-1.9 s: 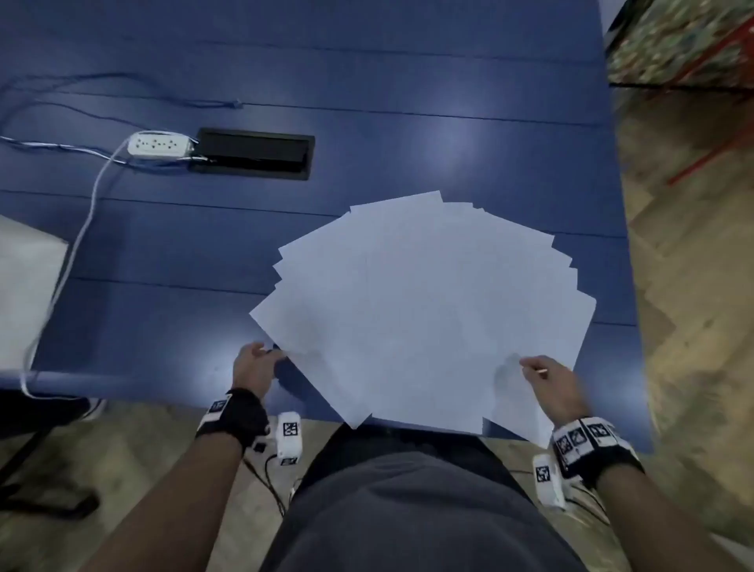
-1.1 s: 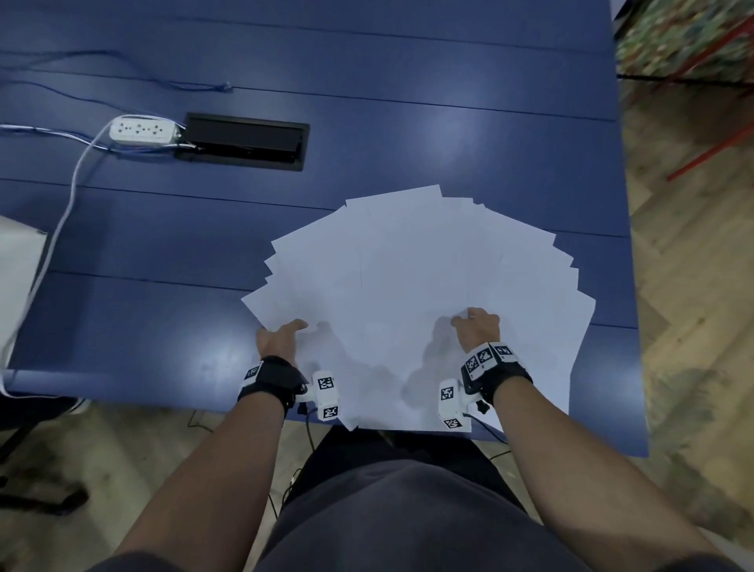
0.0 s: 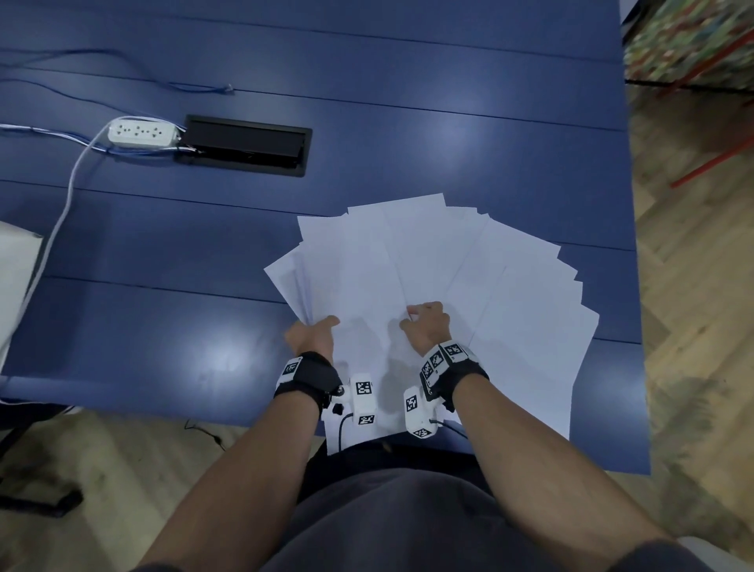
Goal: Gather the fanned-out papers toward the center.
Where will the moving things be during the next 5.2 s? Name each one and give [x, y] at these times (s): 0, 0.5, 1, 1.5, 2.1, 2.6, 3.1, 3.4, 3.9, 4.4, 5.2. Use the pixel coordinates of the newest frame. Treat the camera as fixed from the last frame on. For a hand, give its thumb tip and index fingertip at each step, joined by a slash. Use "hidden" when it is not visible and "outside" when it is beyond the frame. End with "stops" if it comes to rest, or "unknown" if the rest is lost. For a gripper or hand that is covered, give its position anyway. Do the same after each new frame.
white paper sheets: [434, 318] [426, 317] [413, 318] [409, 315] [408, 315] [411, 316] [445, 299] [409, 316] [404, 316] [406, 315] [413, 313]
left hand: [340, 320]/[322, 325] [318, 318]/[308, 323] [321, 317]/[308, 319] [321, 320]/[311, 318] [323, 319]/[310, 323] [323, 321]/[313, 319] [322, 322]/[315, 317] [293, 293]/[296, 315] [319, 317]/[314, 313] [331, 319]/[318, 317] [335, 309]/[328, 307]
right hand: [405, 321]/[407, 312] [426, 312]/[424, 303] [529, 347]/[566, 363] [513, 330]/[544, 336] [548, 326]/[548, 318] [519, 313]/[529, 307] [565, 280]/[570, 260] [476, 312]/[480, 296] [446, 295]/[461, 281] [422, 307]/[423, 285] [410, 306]/[416, 288]

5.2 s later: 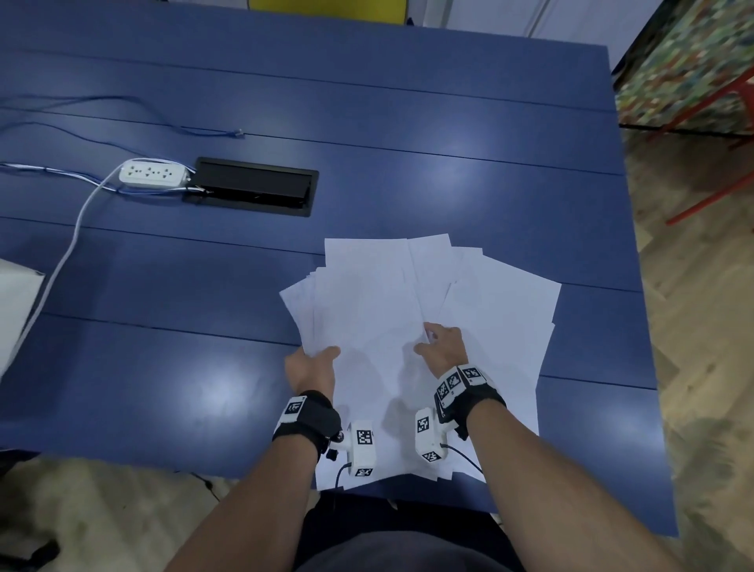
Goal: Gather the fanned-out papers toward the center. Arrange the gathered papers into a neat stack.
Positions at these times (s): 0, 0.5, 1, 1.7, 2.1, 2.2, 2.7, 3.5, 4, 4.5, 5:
white paper sheets: [419, 356] [409, 360] [410, 359] [430, 357] [448, 334] [449, 321] [401, 354] [392, 358] [389, 353] stops
left hand: [339, 352]/[332, 350] [325, 353]/[318, 341] [326, 354]/[319, 345] [318, 356]/[312, 346] [320, 356]/[312, 347] [320, 356]/[311, 346] [299, 329]/[307, 349] [327, 366]/[319, 351] [326, 366]/[318, 346] [333, 363]/[322, 347] [334, 360]/[325, 345]
right hand: [416, 348]/[421, 329] [517, 363]/[554, 372] [512, 364]/[548, 365] [560, 345]/[571, 339] [566, 292]/[565, 278] [562, 274]/[563, 261] [415, 324]/[430, 305] [497, 342]/[525, 342] [495, 324]/[518, 324] [492, 321]/[503, 321] [488, 314]/[493, 308]

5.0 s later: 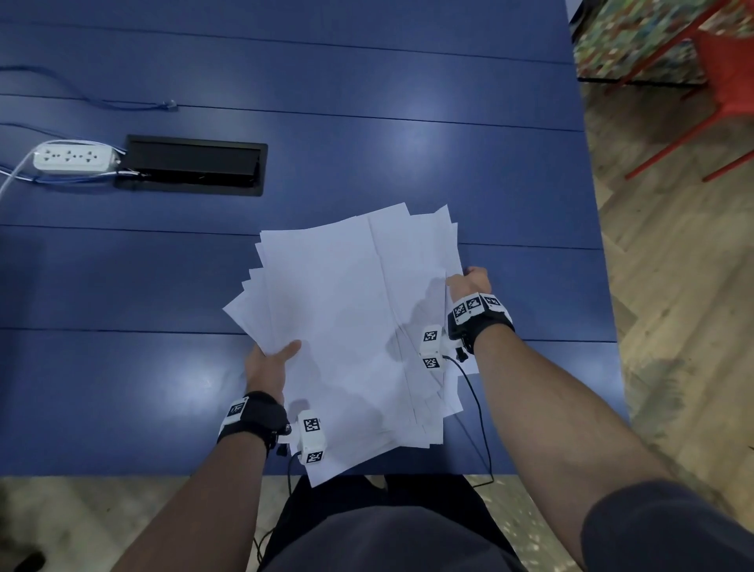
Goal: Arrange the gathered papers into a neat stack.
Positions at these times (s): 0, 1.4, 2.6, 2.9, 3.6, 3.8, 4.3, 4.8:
white paper sheets: [353, 334] [343, 337] [348, 334] [338, 349] [341, 348] stops
left hand: [301, 345]/[290, 331] [300, 357]/[283, 360] [261, 328]/[269, 334] [299, 348]/[279, 333] [295, 353]/[260, 338] [301, 346]/[284, 341] [310, 345]/[302, 345] [320, 348]/[309, 351]
right hand: [455, 285]/[459, 278] [413, 260]/[416, 263] [396, 272]/[407, 260] [357, 305]/[377, 291] [425, 303]/[425, 306] [429, 306]/[426, 303] stops

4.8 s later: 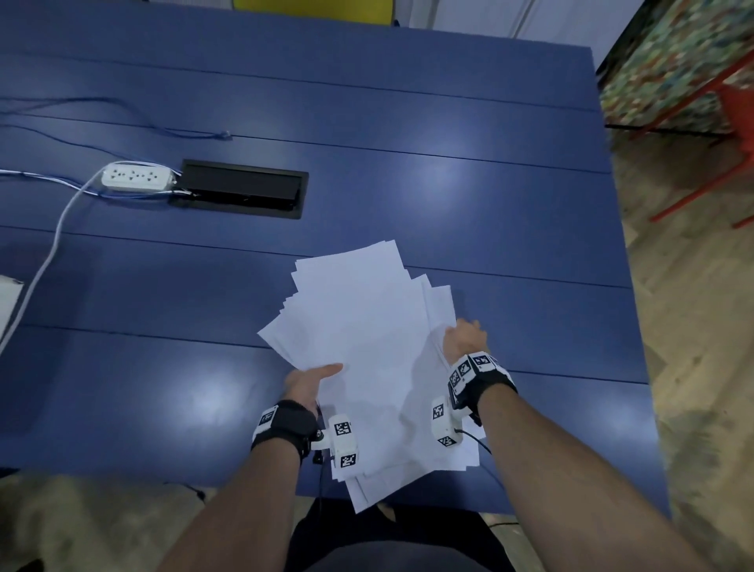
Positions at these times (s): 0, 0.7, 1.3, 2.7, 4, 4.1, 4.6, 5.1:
white paper sheets: [370, 368] [372, 324] [381, 255] [406, 326] [414, 228] [419, 223] [442, 237] [441, 242]
left hand: [347, 367]/[335, 370] [340, 346]/[332, 338] [329, 305]/[328, 302] [321, 360]/[306, 367] [355, 284]/[351, 275] [366, 280]/[360, 276] [378, 283]/[367, 262] [375, 278]/[368, 254]
right hand: [457, 332]/[458, 332] [453, 302]/[449, 306] [467, 303]/[460, 291] [530, 218]/[536, 227] [474, 281]/[480, 268] [477, 284]/[485, 268] [482, 294]/[488, 283] [485, 280]/[494, 263]

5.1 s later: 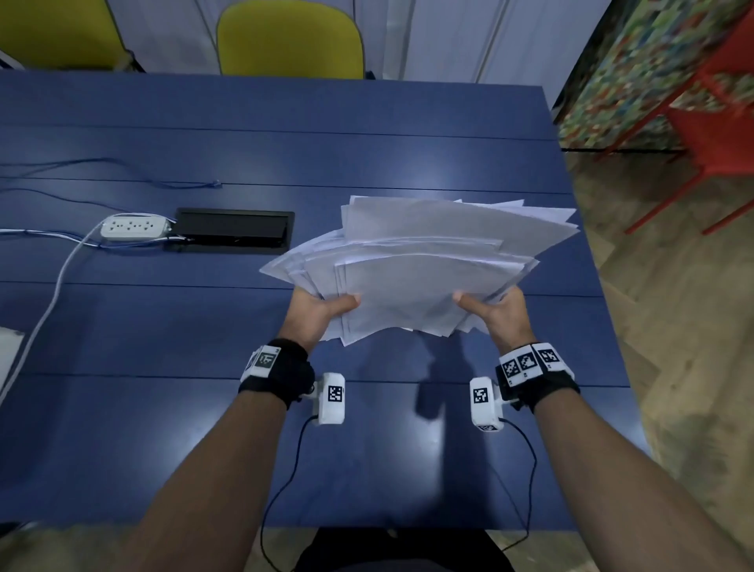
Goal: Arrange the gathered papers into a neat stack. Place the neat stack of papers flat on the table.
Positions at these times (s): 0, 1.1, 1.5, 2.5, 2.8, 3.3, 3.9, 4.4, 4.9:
white paper sheets: [415, 267] [429, 269] [442, 234] [431, 270] [454, 245] [435, 284] [433, 278] [420, 286] [415, 300]
left hand: [357, 304]/[349, 282] [378, 307]/[373, 286] [378, 267]/[375, 253] [387, 301]/[381, 282] [391, 283]/[389, 268] [383, 309]/[380, 289] [388, 308]/[383, 286] [391, 310]/[384, 280] [387, 301]/[380, 287]
right hand: [457, 298]/[465, 282] [451, 306]/[456, 287] [463, 269]/[468, 265] [478, 280]/[490, 256] [484, 278]/[488, 267] [480, 294]/[497, 268] [496, 253]/[544, 208] [424, 270]/[401, 209] [436, 269]/[457, 204]

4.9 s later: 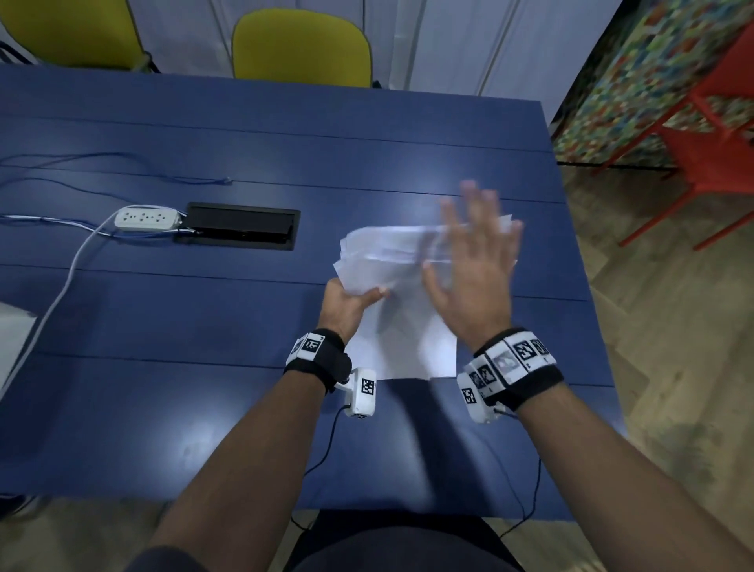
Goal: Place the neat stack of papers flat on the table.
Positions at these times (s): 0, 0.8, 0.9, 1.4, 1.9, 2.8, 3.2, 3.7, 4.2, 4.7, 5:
white paper sheets: [412, 292] [416, 254] [416, 261] [427, 254] [419, 278] [423, 272] [420, 270] [429, 274] [425, 277] [428, 272] [426, 269]
left hand: [386, 293]/[380, 280] [375, 264]/[371, 258] [375, 268]/[372, 260] [376, 270]/[379, 263] [377, 285]/[365, 271] [376, 300]/[373, 286] [377, 282]/[369, 264] [383, 290]/[379, 272] [385, 291]/[377, 273] stops
right hand: [432, 262]/[453, 202] [455, 275]/[462, 272] [451, 280]/[458, 275] [452, 271]/[454, 265] [449, 290]/[460, 272] [460, 291]/[467, 272] [460, 261]/[476, 245] [506, 233]/[506, 231] [514, 226]/[507, 225] [537, 228]/[504, 220] [530, 228]/[496, 225]

